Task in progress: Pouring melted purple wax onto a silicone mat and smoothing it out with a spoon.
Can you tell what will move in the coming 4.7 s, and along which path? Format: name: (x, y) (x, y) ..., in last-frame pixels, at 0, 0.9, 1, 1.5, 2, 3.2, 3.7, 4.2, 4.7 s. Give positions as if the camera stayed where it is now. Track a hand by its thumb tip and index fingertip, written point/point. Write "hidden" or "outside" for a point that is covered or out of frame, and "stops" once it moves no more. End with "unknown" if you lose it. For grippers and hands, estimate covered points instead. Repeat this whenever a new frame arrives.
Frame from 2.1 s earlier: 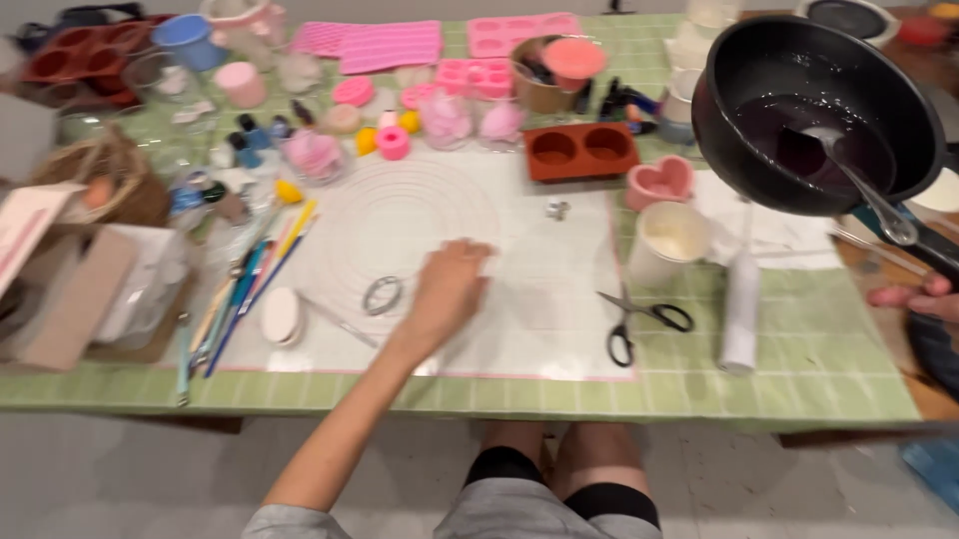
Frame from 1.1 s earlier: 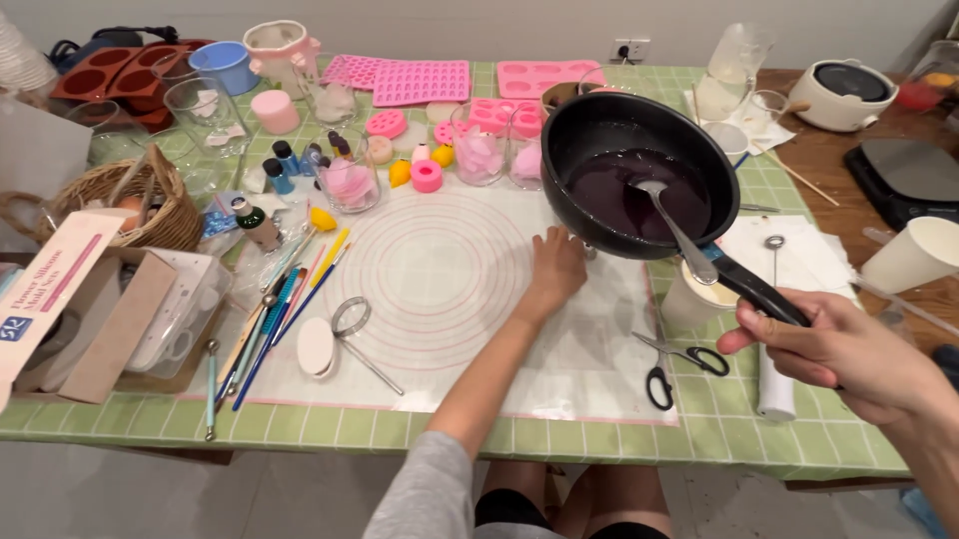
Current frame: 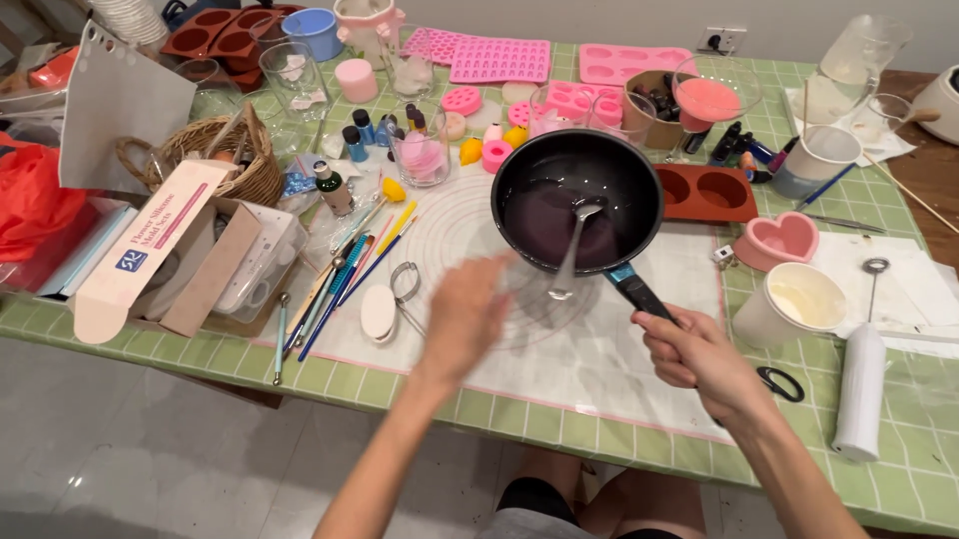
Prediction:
black saucepan: (577, 202) (555, 200) (556, 197) (554, 192) (550, 185) (557, 181) (584, 187) (599, 193) (572, 190)
metal spoon: (574, 249) (480, 218) (476, 215) (466, 206) (466, 210) (464, 212) (472, 216) (460, 212) (467, 215)
left hand: (506, 298)/(509, 254) (439, 212)/(446, 214) (432, 208)/(438, 211) (418, 196)/(425, 204) (415, 204)/(423, 211) (412, 209)/(419, 216) stops
right hand: (642, 319)/(654, 335) (604, 306)/(621, 320) (603, 303)/(619, 317) (598, 292)/(615, 311) (595, 280)/(612, 301) (608, 273)/(624, 294) (637, 284)/(653, 305) (653, 294)/(671, 317) (631, 288)/(648, 310)

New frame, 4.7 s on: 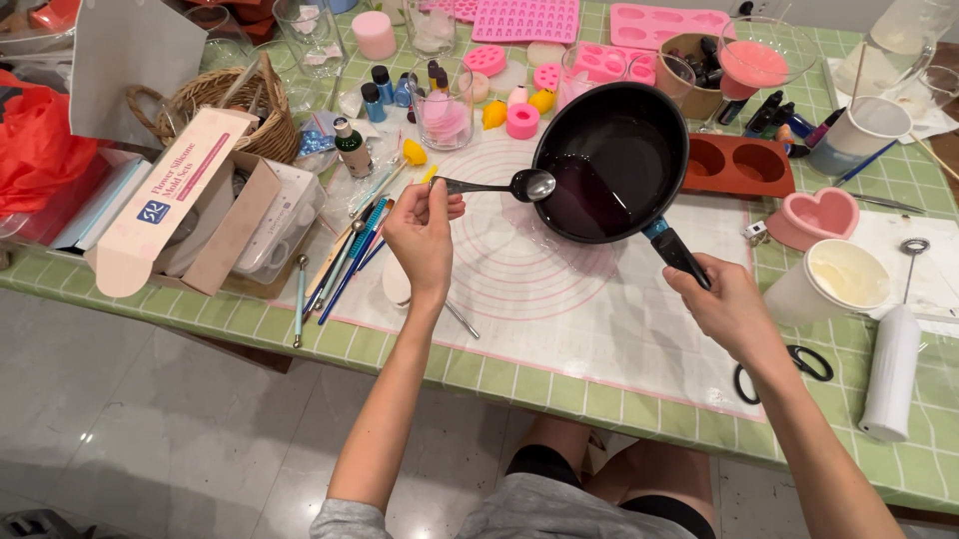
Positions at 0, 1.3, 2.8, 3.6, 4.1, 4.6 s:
black saucepan: (610, 163) (638, 175) (654, 179) (720, 150) (707, 173) (724, 163)
metal spoon: (496, 187) (506, 194) (520, 169) (515, 243) (543, 269) (540, 262)
left hand: (439, 183)/(446, 189) (448, 191)/(455, 197) (438, 183)/(447, 191) (458, 245)/(466, 235) (506, 273)/(489, 263) (503, 265)/(482, 264)
right hand: (667, 271)/(684, 296) (701, 290)/(715, 315) (723, 290)/(706, 295) (796, 286)/(773, 296) (785, 305)/(762, 311) (805, 306)/(780, 311)

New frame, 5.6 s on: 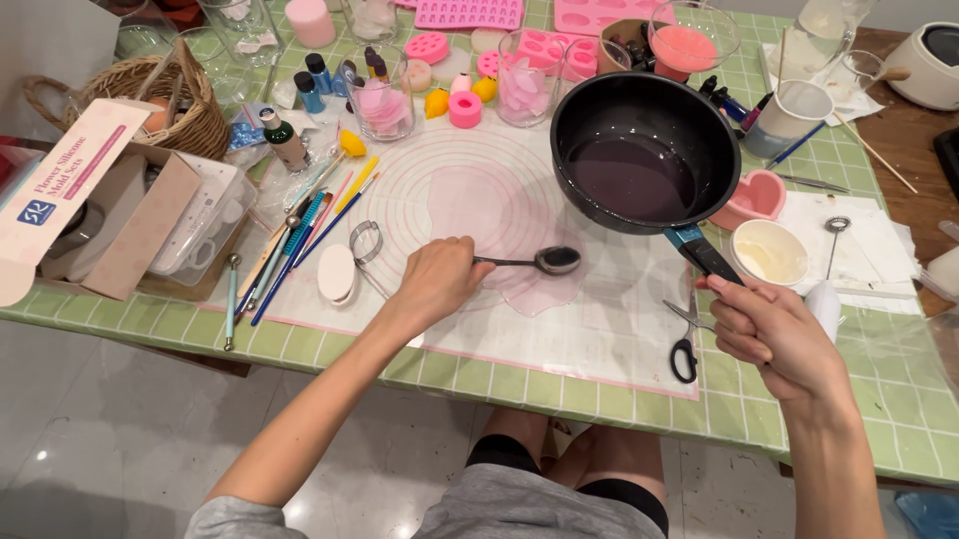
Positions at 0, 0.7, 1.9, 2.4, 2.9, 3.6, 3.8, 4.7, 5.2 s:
black saucepan: (646, 153) (648, 149) (638, 165) (690, 132) (938, 196) outside outside outside outside
metal spoon: (517, 262) (518, 255) (451, 193) (456, 198) (454, 205) (445, 208) (447, 207) (460, 207) (472, 181)
left hand: (491, 266)/(462, 263) (499, 260)/(466, 258) (447, 205)/(422, 216) (441, 214)/(411, 226) (436, 222)/(405, 235) (427, 227)/(397, 243) (428, 227)/(398, 243) (443, 228)/(422, 245) (455, 198)/(435, 216)
right hand: (721, 283)/(701, 289) (722, 283)/(704, 289) (705, 286)/(683, 294) (755, 277)/(731, 281) outside/(930, 351) outside/(945, 372) outside outside (944, 159)/(930, 167)

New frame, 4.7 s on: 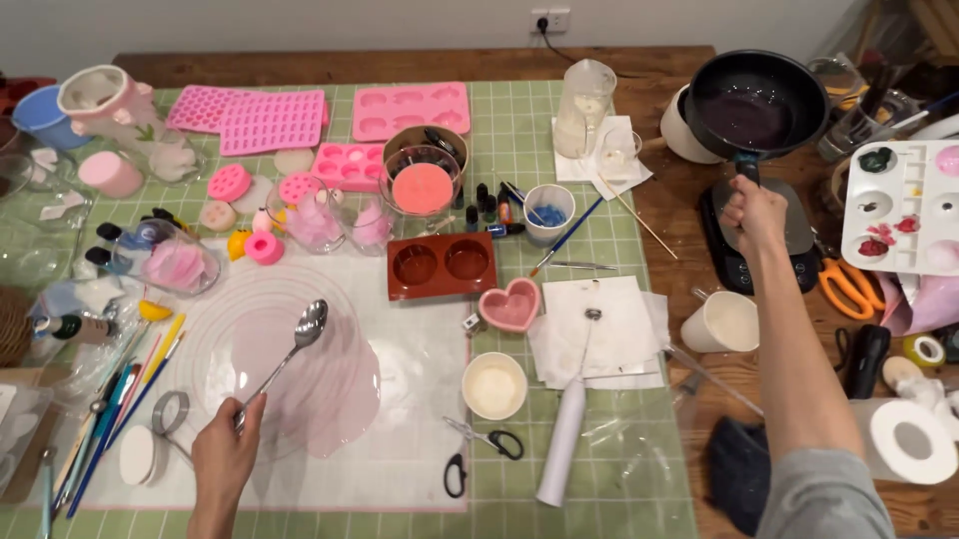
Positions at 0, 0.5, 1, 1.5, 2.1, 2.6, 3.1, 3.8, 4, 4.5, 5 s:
black saucepan: (757, 105) (721, 132) (703, 148) (703, 148) hidden hidden hidden hidden hidden hidden hidden
metal spoon: (280, 367) (285, 336) (270, 352) (292, 391) (246, 449) (235, 488) (250, 497) (260, 447) (239, 420) (201, 403) (121, 435)
left hand: (261, 401)/(245, 425) (267, 364)/(251, 389) (255, 382)/(239, 404) (266, 423)/(251, 441) (211, 487)/(189, 508) (195, 525)/outside (207, 526)/(168, 536) (226, 472)/(185, 485) (212, 444)/(175, 463) (183, 426)/(150, 449) (105, 460)/(68, 494)
right hand: (741, 177)/(735, 188) (712, 192)/(704, 201) (688, 226)/(716, 224) (480, 335)/(482, 324) (372, 423)/(381, 411) (365, 456)/(368, 443) (413, 439)/(407, 442) stops

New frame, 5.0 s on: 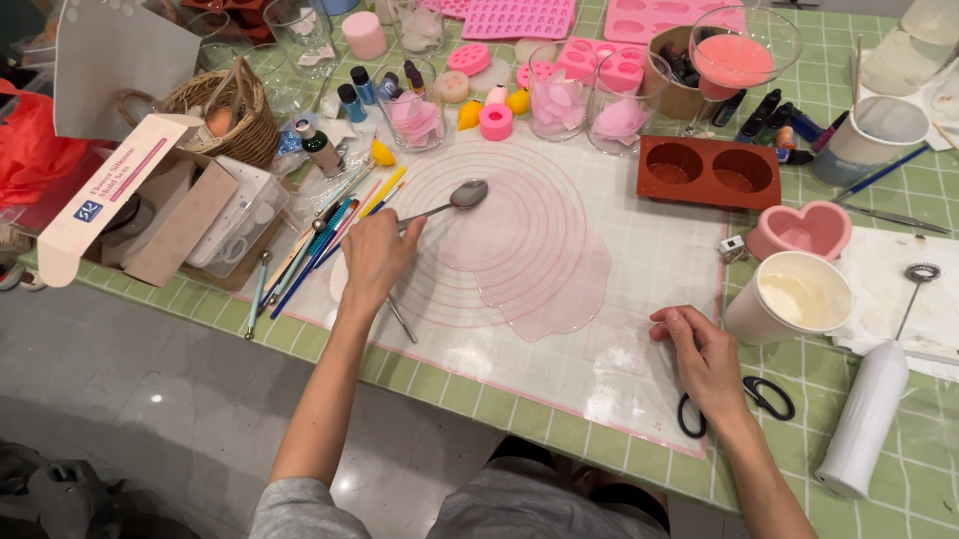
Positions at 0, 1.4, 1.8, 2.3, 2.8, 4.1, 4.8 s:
metal spoon: (436, 210) (432, 204) (471, 200) (418, 216) (411, 268) (430, 306) (422, 295)
left hand: (424, 222)/(394, 237) (423, 218)/(398, 232) (461, 211)/(433, 220) (407, 232)/(379, 246) (396, 286)/(369, 304) (405, 329)/(370, 349) (398, 315)/(366, 331)

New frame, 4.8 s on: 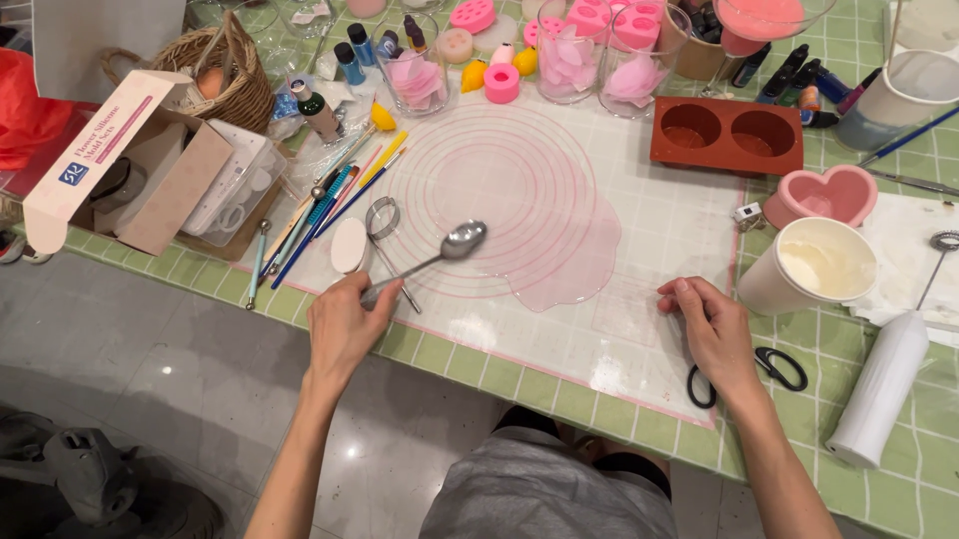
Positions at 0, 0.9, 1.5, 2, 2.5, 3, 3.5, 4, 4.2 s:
metal spoon: (424, 265) (470, 298) (479, 284) (508, 276) (534, 258) (548, 228) (551, 238) (518, 178) (506, 171)
left hand: (399, 285)/(367, 302) (435, 307)/(400, 310) (444, 291)/(406, 294) (472, 284)/(436, 280) (501, 266)/(466, 263) (521, 236)/(486, 238) (522, 243)/(484, 244) (499, 189)/(469, 198) (491, 183)/(462, 195)

